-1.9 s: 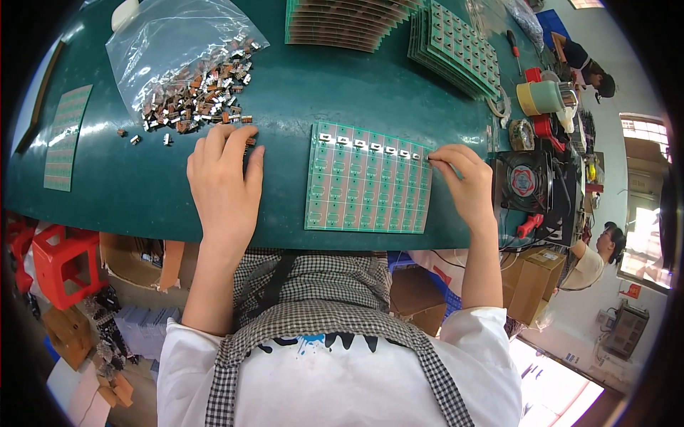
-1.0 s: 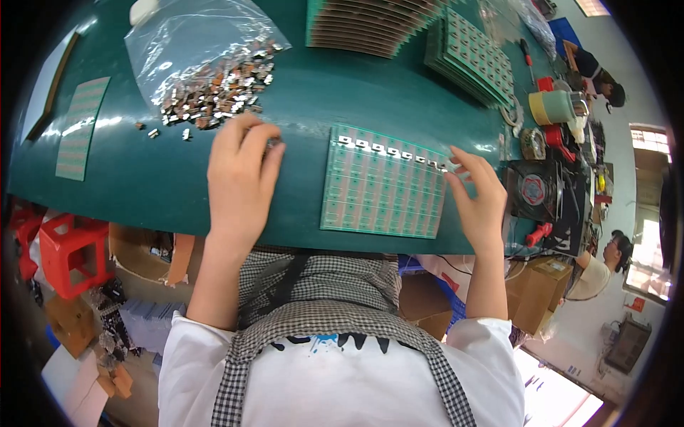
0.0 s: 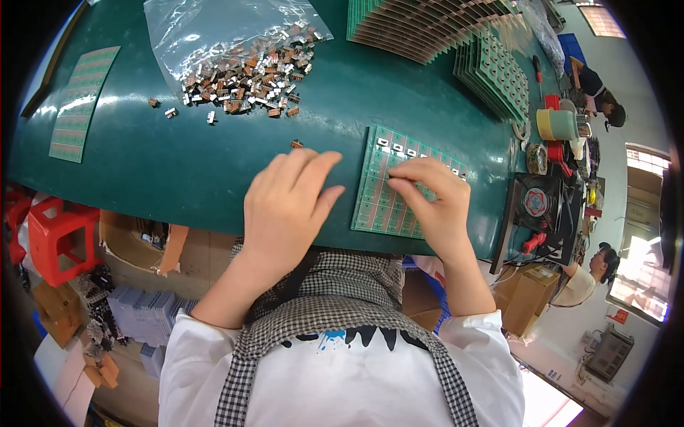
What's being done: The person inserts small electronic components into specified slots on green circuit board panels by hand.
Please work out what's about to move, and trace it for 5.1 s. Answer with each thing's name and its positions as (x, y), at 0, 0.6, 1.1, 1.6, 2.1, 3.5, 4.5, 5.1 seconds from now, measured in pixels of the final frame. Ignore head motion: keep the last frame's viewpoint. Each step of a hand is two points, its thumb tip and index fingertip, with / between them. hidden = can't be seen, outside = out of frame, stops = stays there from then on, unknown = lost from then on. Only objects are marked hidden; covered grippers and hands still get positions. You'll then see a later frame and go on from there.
small slide switch: (324, 170) (328, 174) (368, 201) (392, 170) stops
small slide switch: (297, 144) (297, 144) (297, 144) (297, 147) (385, 192) (404, 174) stops
small slide switch: hidden hidden hidden hidden hidden (294, 124) (299, 146) (408, 223)
left hand: (335, 190)/(333, 156) (324, 179)/(327, 166) (359, 208)/(381, 174) (296, 156)/(295, 141) (370, 216)/(377, 190) (315, 159)/(332, 126) (296, 152)/(302, 132) (391, 220)/(417, 197)
right hand: (393, 184)/(393, 172) (389, 177)/(384, 164) (373, 203)/(370, 179) (400, 172)/(398, 160) (393, 195)/(391, 183) (408, 186)/(408, 173) (421, 184)/(424, 177) (402, 219)/(399, 201)

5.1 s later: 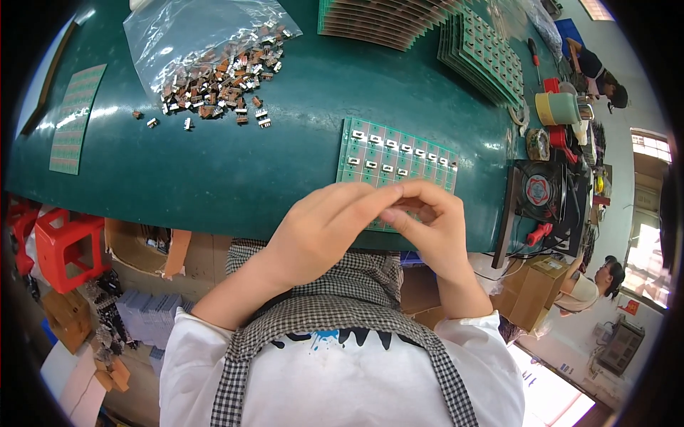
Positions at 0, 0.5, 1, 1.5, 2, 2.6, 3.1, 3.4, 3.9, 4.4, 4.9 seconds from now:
small slide switch: (385, 217) (392, 221) (416, 174) stops
small slide switch: (264, 123) (264, 123) (302, 145) (345, 170) (366, 191) (385, 214) (387, 221) (391, 223) (434, 179) (426, 177) (424, 176)
small slide switch: (261, 114) (261, 114) (261, 114) (261, 114) (261, 114) (261, 114) (261, 114) (261, 114) (297, 143) (337, 175) (375, 208)
left hand: (371, 214)/(393, 189) (375, 219)/(383, 176) (271, 132)/(270, 113) (337, 184)/(354, 156) (357, 200)/(378, 173) (376, 217)/(400, 189) (379, 222)/(386, 166) (382, 227)/(390, 166) (304, 143)/(308, 114) (275, 126)/(278, 110) (372, 202)/(384, 199)
right hand: (384, 213)/(380, 194) (391, 225)/(389, 215) (419, 180)/(421, 170) (420, 180)/(422, 173) (418, 180)/(421, 173) (393, 212)/(390, 185) (392, 220)/(386, 206) (392, 228)/(387, 211) (439, 186)/(437, 176) (434, 182)/(432, 175) (431, 188)/(429, 174)

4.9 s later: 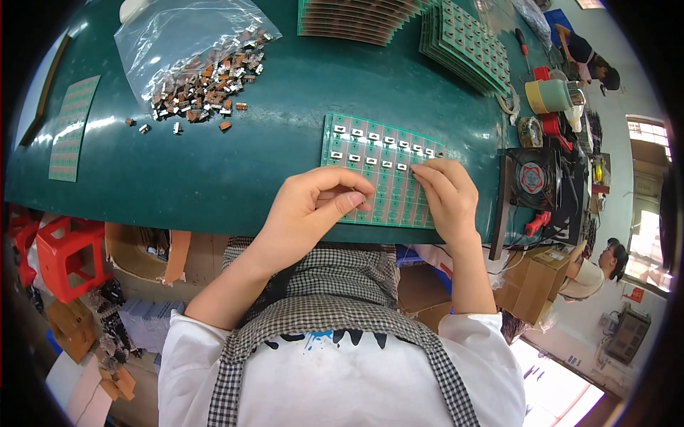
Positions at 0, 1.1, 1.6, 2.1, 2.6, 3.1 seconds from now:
small slide switch: (361, 201) (390, 205) (428, 172) stops
small slide switch: (226, 126) (226, 126) (233, 131) (303, 169) (388, 219) (444, 175)
left hand: (358, 195)/(371, 192) (370, 217)/(372, 176) (236, 133)/(235, 126) (345, 198)/(353, 181) (375, 223)/(387, 189) (281, 144)/(270, 114)
right hand: (422, 180)/(417, 167) (404, 211)/(402, 201) (435, 177)/(436, 171) (429, 183)/(432, 169) (384, 226)/(394, 207) (443, 181)/(449, 172)

